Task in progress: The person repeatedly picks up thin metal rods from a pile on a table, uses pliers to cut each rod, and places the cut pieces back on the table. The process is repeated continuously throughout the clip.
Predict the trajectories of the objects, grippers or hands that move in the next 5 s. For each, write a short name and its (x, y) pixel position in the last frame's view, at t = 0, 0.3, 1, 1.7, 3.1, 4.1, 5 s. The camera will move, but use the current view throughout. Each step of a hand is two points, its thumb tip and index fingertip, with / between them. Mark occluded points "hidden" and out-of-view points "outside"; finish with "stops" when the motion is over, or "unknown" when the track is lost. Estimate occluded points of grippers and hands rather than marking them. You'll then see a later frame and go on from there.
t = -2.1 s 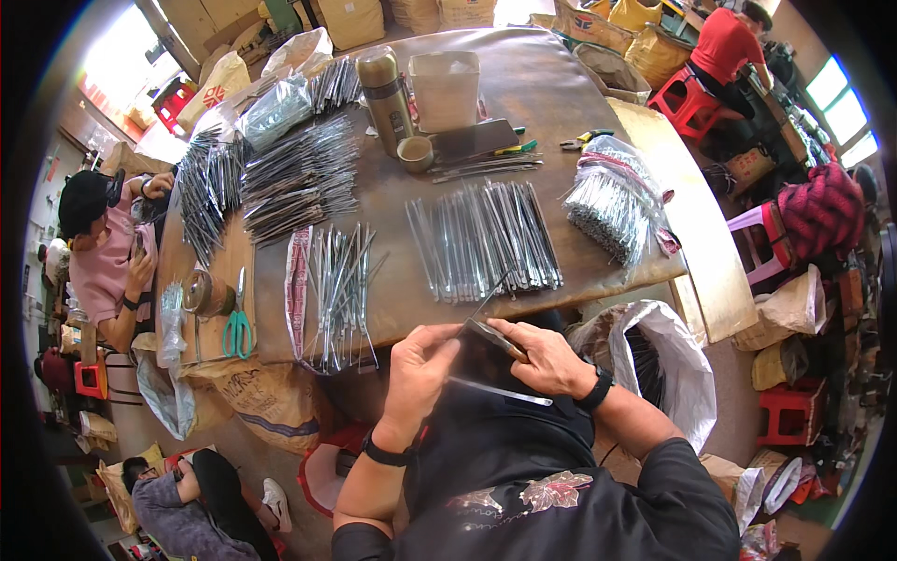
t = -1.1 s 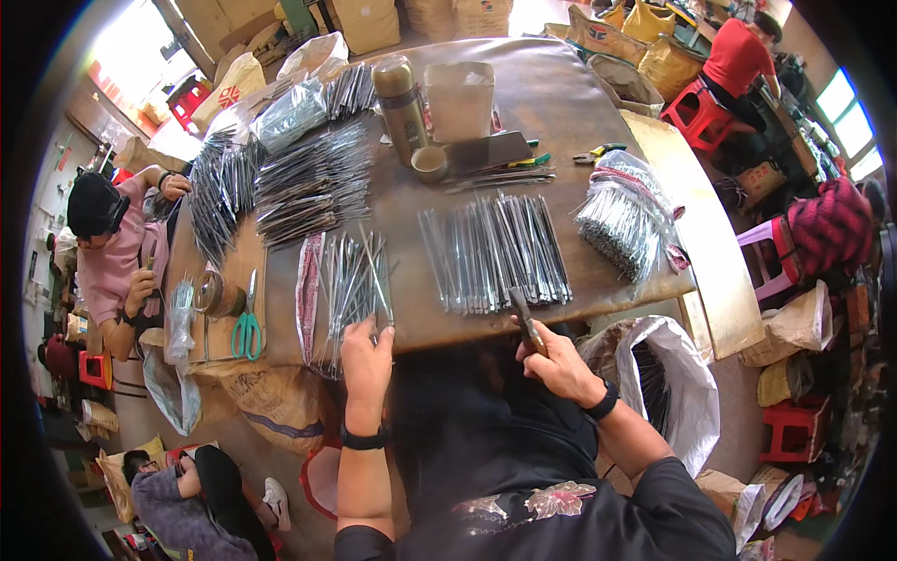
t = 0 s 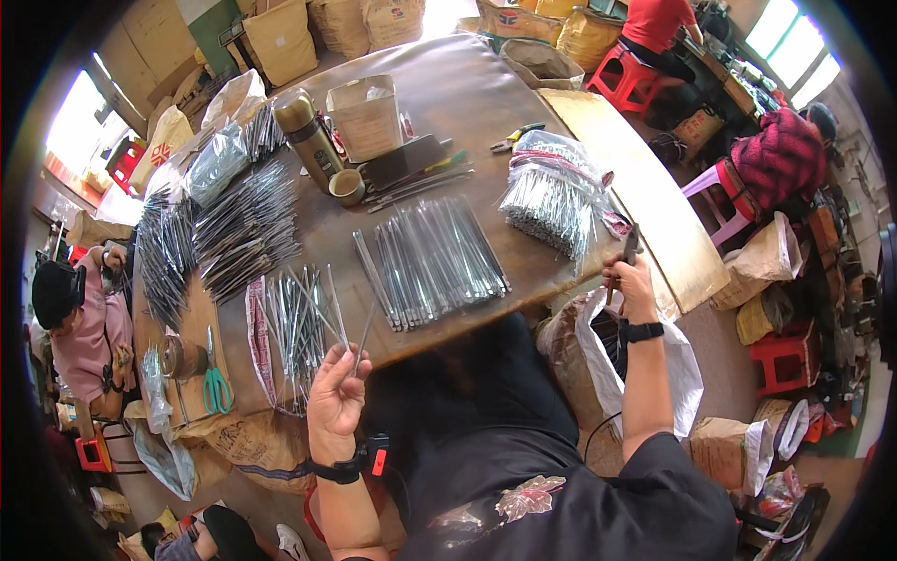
pliers with brown handles: (626, 255) (605, 215) (573, 279) (488, 322) (462, 318) (467, 363) (454, 366)
thin hinged metal rod: (339, 316) (350, 301) (378, 299) (359, 330) (404, 355) (477, 426) (470, 402)
thin metal wire: hidden hidden (564, 273) (473, 319) (437, 340) (447, 336) hidden
left hand: (346, 353)/(346, 345) (362, 351)/(361, 340) (401, 370)/(395, 353) (420, 378)/(411, 369) (424, 389)/(426, 376) (418, 378)/(417, 364) (413, 372)/(414, 363)
right hand: (615, 264)/(612, 259) (595, 231)/(603, 226) (561, 273)/(555, 267) (449, 341)/(453, 332) (434, 340)/(435, 331) (476, 398)/(450, 360) (474, 380)/(453, 358)

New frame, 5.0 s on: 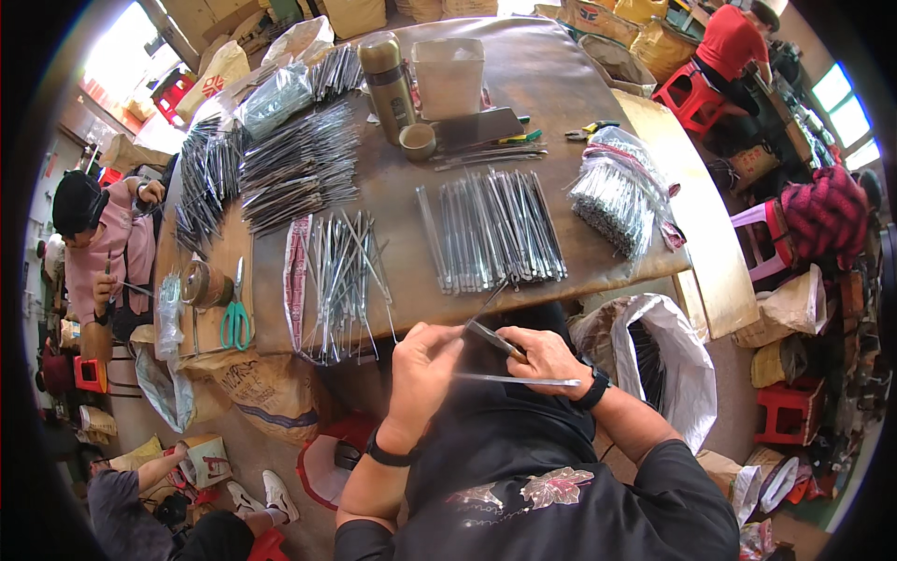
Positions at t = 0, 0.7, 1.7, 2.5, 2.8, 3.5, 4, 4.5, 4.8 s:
pliers with brown handles: (498, 341) (558, 275) (554, 290) (558, 292) (539, 320) (484, 382) (500, 386) (473, 366) (461, 359)
thin hinged metal rod: (512, 380) (443, 323) (436, 318) (453, 309) (437, 305) (484, 321) (511, 348) (469, 322) (457, 307)
left hand: (459, 339)/(462, 330) (473, 359)/(486, 347) (451, 362)/(446, 369) (445, 352)/(442, 350) (425, 346)/(420, 343) (426, 352)/(429, 345) (434, 360)/(439, 353) (425, 352)/(426, 347) (426, 347)/(420, 343)
right hand: (515, 358)/(498, 332) (524, 290)/(520, 285) (521, 302)/(519, 298) (526, 299)/(521, 293) (535, 346)/(509, 326) (502, 411)/(470, 404) (508, 409)/(494, 421) (479, 397)/(483, 415) (470, 390)/(477, 398)

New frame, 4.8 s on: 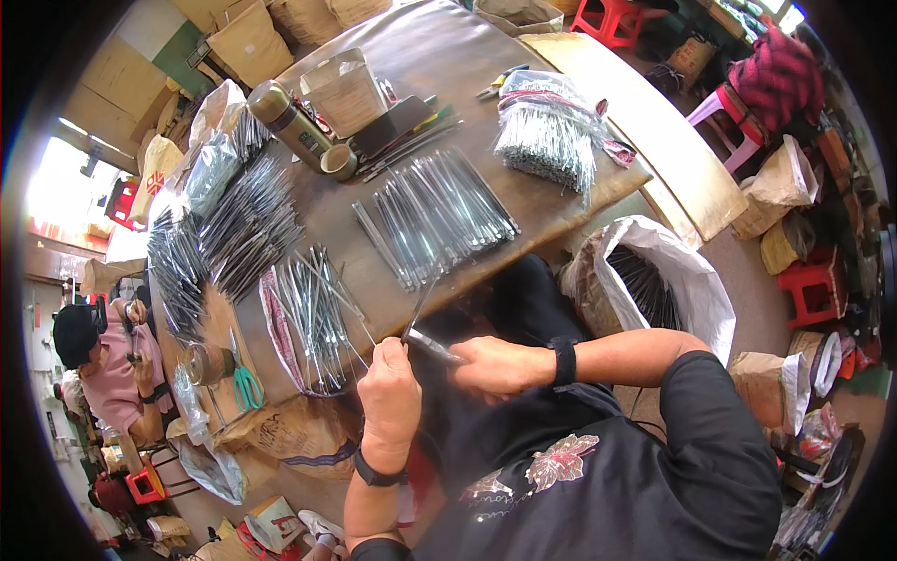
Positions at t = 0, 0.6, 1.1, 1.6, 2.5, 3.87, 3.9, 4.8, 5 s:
pliers with brown handles: (440, 349) (424, 340) (451, 332) (473, 263) (467, 284) (470, 279) (473, 281) (467, 332) (469, 330)
thin hinged metal rod: (419, 302) (374, 294) (355, 307) (373, 311) (397, 326) (397, 336) (397, 336) (490, 342) (491, 338)
left hand: (403, 349)/(396, 348) (392, 343)/(385, 342) (375, 346)/(380, 351) (420, 351)/(425, 358) (395, 344)/(425, 372) (437, 360)/(448, 350) (436, 360)/(446, 350) (422, 350)/(422, 340) (425, 348)/(425, 341)
right hand: (457, 376)/(469, 381) (447, 360)/(450, 349) (474, 364)/(456, 351) (449, 278)/(443, 264) (446, 293)/(446, 282) (456, 293)/(444, 287) (463, 286)/(447, 287) (498, 343)/(456, 309) (496, 339)/(463, 315)

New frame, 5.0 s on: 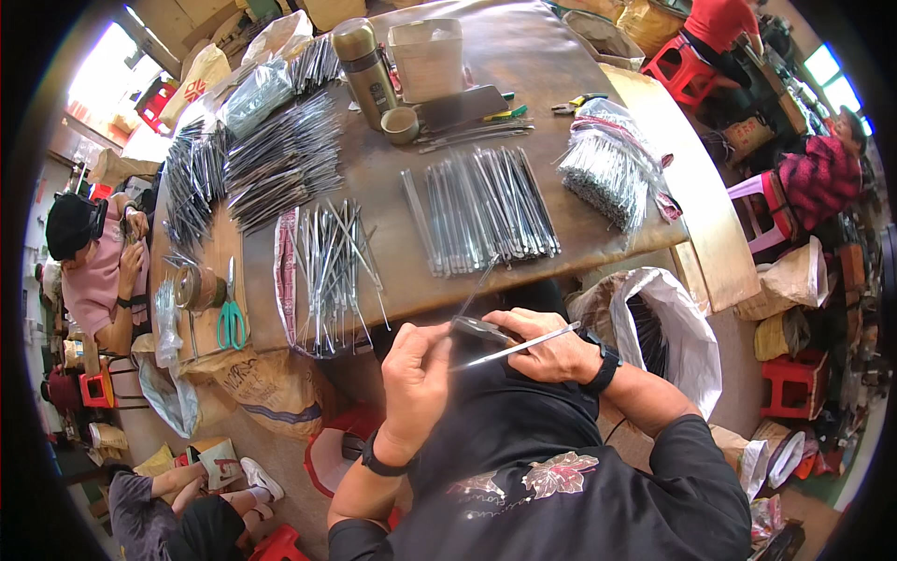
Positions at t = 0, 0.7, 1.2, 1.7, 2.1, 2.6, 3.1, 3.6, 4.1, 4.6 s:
pliers with brown handles: (489, 332) (495, 322) (503, 297) (507, 301) (515, 298) (555, 295) (592, 287) (658, 256) (675, 254) (658, 235)
thin hinged metal rod: (514, 348) (464, 299) (354, 254) (358, 237) hidden hidden hidden hidden hidden hidden
thin hinged metal rod: hidden hidden hidden hidden hidden (417, 219) (413, 218) (389, 236) (389, 264) (398, 253)
left hand: (445, 339)/(447, 332) (442, 375)/(407, 331) (366, 304)/(363, 297) (374, 286)/(357, 278) (371, 320)/(349, 313) (426, 272)/(421, 274) (425, 264)/(410, 259) (384, 289)/(384, 280) (382, 318)/(382, 298) (398, 326)/(398, 308)
right hand: (512, 349)/(489, 317) (506, 340)/(491, 311) (510, 337)/(487, 306) (510, 339)/(489, 313) (520, 336)/(495, 308) (554, 330)/(532, 307) (585, 317)/(572, 297) (649, 262)/(647, 247) (658, 241)/(657, 238) (663, 209)/(660, 210)

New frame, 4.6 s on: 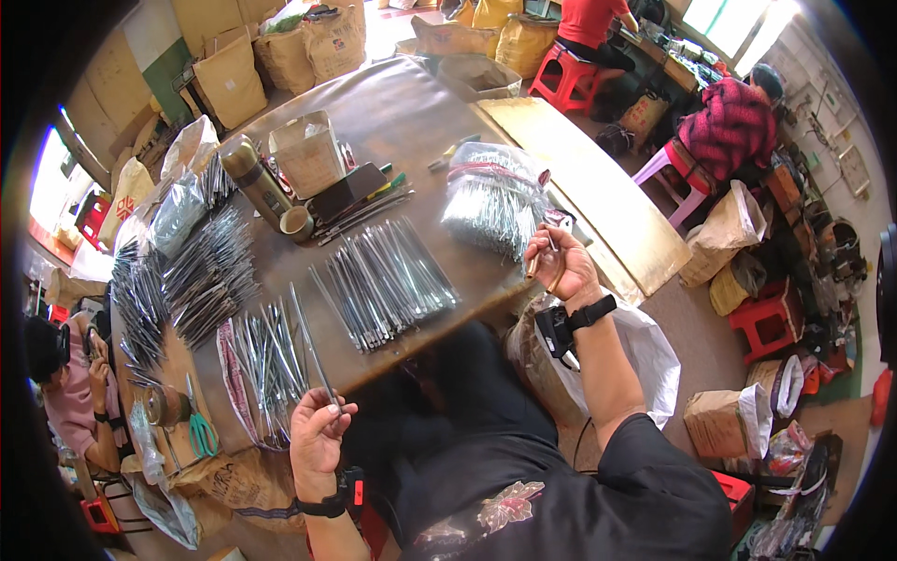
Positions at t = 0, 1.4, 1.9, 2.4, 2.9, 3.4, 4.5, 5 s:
pliers with brown handles: (549, 252) (457, 330) (425, 347) (419, 352) (453, 344) (421, 378) (415, 373) (444, 344)
thin hinged metal rod: (313, 344) (306, 370) (358, 380) (350, 411) (449, 434) (448, 431) (359, 373) (290, 352)
thin metal wire: (547, 238) (401, 370) (402, 363) (403, 358) (401, 354) (397, 352) hidden hidden
left hand: (333, 406)/(329, 390) (384, 417)/(374, 404) (404, 425)/(399, 406) (383, 399)/(388, 405) (383, 403)/(378, 387) (382, 402)/(378, 385) (353, 405)/(347, 393) (302, 401)/(289, 389)
right hand: (547, 226)/(544, 229) (414, 346)/(417, 330) (402, 370)/(406, 364) (394, 382)/(396, 377) (453, 346)/(429, 346) (446, 399)/(410, 352) (431, 389)/(408, 362) (452, 376)/(426, 351)

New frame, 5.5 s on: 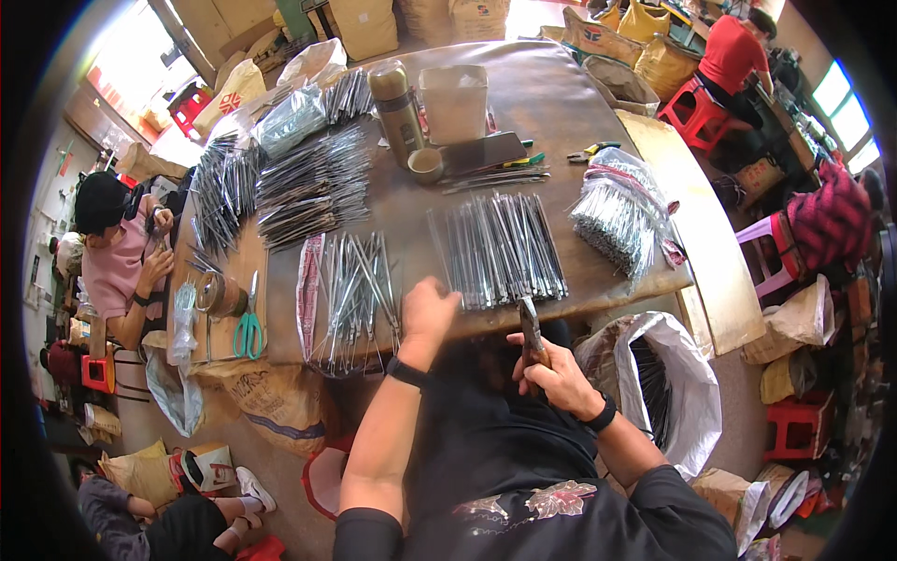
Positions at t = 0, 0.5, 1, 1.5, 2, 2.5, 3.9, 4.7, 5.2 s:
pliers with brown handles: (533, 337) (597, 315) (675, 281) (680, 270) (678, 269) (666, 273) (565, 318) (531, 329) (554, 334)
thin hinged metal rod: (439, 252) (427, 270) (418, 285) (416, 293) (412, 294) (430, 292) (451, 355) (473, 365) (516, 421)
thin metal wire: hidden hidden hidden hidden hidden (663, 264) (503, 347) (506, 341) (507, 325)
left hand: (452, 291)/(439, 291) (430, 295)/(428, 296) (421, 339)/(418, 331) (421, 348)/(419, 340) (420, 358)/(419, 350) (446, 365)/(444, 351) (470, 390)/(469, 370) (469, 363)/(482, 373) (470, 363)/(467, 348)
right hand: (530, 371)/(509, 338) (584, 344)/(573, 328) (657, 281)/(659, 281) (658, 267)/(664, 267) (658, 267)/(661, 264) (670, 253)/(664, 251) (522, 325)/(526, 318) (495, 348)/(500, 344) (554, 336)/(532, 330)

